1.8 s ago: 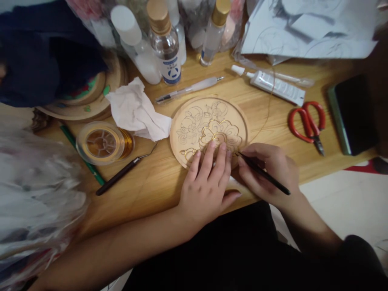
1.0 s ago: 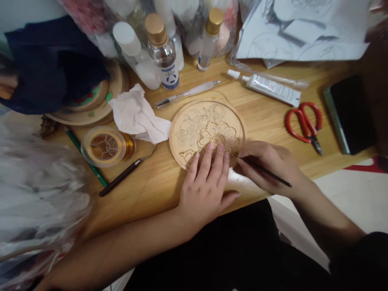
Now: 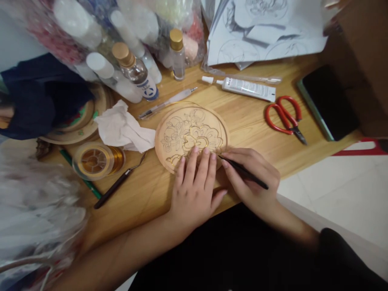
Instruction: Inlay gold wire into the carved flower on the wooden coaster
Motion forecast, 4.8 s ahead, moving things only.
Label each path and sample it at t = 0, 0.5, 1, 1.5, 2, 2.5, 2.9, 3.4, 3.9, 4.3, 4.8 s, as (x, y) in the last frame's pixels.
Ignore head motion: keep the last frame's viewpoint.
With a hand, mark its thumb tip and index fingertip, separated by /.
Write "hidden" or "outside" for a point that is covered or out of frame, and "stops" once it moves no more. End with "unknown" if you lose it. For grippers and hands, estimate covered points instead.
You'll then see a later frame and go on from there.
black tweezers: (244, 171) (240, 172) (240, 174) (242, 170) (242, 167) (245, 159) (244, 159) (245, 159) (245, 153) stops
strand of gold wire: (205, 110) (205, 108) (201, 109) (200, 110) (193, 113) (196, 112) (195, 110) stops
right hand: (226, 165)/(222, 157) (225, 167)/(218, 157) (227, 168)/(217, 156) (228, 164)/(218, 153) (228, 163)/(215, 155) (229, 159)/(218, 151) (228, 160)/(218, 151) (228, 158)/(217, 152) (227, 155)/(217, 152) stops

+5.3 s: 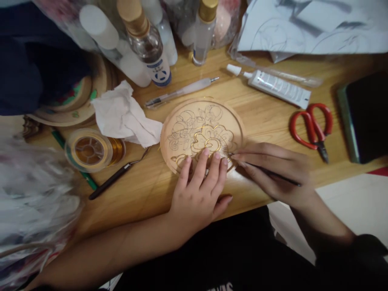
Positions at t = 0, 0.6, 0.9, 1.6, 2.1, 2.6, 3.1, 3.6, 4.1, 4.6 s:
black tweezers: (266, 171) (264, 179) (262, 177) (263, 181) (256, 187) (267, 168) (273, 169) (258, 138) (262, 141) (263, 145)
strand of gold wire: (217, 106) (216, 109) (215, 108) (216, 109) (214, 108) (213, 108) (213, 107) (209, 111) (207, 122) (204, 125)
right hand: (243, 166)/(233, 160) (240, 169)/(235, 162) (239, 167)/(233, 161) (239, 168)/(235, 161) (237, 174)/(229, 166) (241, 166)/(232, 160) (248, 167)/(236, 162) (244, 154)/(228, 152) (244, 155)/(233, 154) (248, 163)/(236, 158)

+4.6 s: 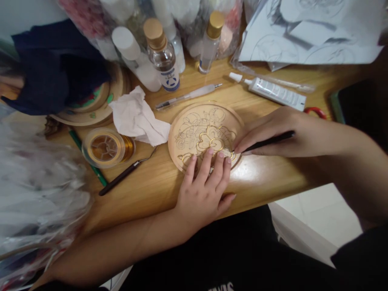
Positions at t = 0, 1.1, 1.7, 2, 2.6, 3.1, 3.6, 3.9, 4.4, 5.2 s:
black tweezers: (264, 142) (265, 141) (267, 169) (263, 171) (264, 174) (263, 174) (262, 173) (262, 173) (256, 175) (278, 158)
strand of gold wire: (210, 125) (219, 117) (216, 116) (216, 116) (215, 118) (214, 119) (213, 119) (213, 120) (214, 121) (210, 116)
right hand: (250, 159)/(239, 155) (249, 154)/(236, 154) (244, 164)/(243, 156) (243, 163)/(240, 155) (243, 166)/(238, 158) (244, 166)/(238, 158) (242, 166)/(238, 158) (243, 167)/(236, 159) (244, 168)/(235, 164) (266, 162)/(259, 155)

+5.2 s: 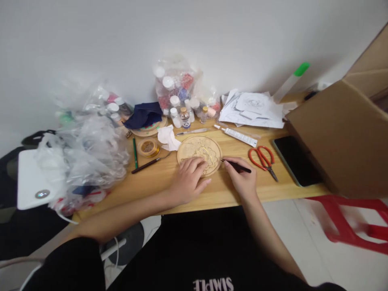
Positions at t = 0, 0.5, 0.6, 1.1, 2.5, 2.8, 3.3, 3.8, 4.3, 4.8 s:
black tweezers: (236, 166) (237, 166) (237, 166) (238, 165) (239, 165) (232, 163) (231, 149) stops
left hand: (211, 180)/(209, 165) (223, 199)/(219, 171) (223, 199)/(219, 171) (224, 202)/(219, 170) (221, 196)/(220, 173) (221, 195)/(219, 173) (220, 193)/(218, 173) (218, 186)/(216, 169) (216, 184)/(215, 169) (216, 183)/(215, 169)
right hand: (225, 162)/(223, 160) (224, 161)/(223, 160) (224, 161)/(223, 159) (224, 161)/(224, 160) (226, 160)/(225, 158) (226, 162)/(225, 153) (229, 161)/(233, 149) (252, 153)/(260, 147) (220, 162)/(209, 158) (220, 162)/(210, 159)

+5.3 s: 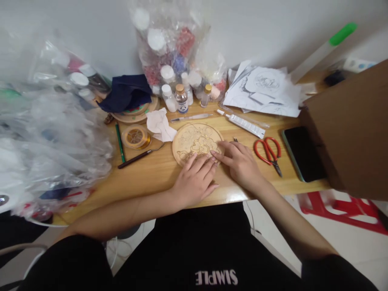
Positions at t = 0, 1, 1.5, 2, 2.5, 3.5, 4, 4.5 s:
left hand: (218, 182)/(216, 164) (221, 187)/(216, 164) (218, 187)/(210, 164) (217, 185)/(209, 161) (218, 188)/(209, 161) (236, 193)/(220, 164) (232, 196)/(222, 167) (221, 183)/(212, 162)

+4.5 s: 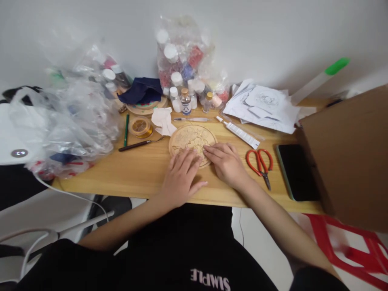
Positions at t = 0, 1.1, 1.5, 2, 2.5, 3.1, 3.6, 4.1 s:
left hand: (206, 181)/(202, 161) (197, 168)/(202, 156) (197, 175)/(204, 158) (196, 176)/(204, 157) (196, 172)/(204, 156) (195, 177)/(204, 158) stops
right hand: (211, 158)/(201, 152) (211, 155)/(201, 152) (211, 156)/(202, 150) (218, 154)/(207, 142) (218, 155)/(207, 144) (217, 152)/(209, 139) (242, 140)/(241, 136) (259, 163)/(262, 160)

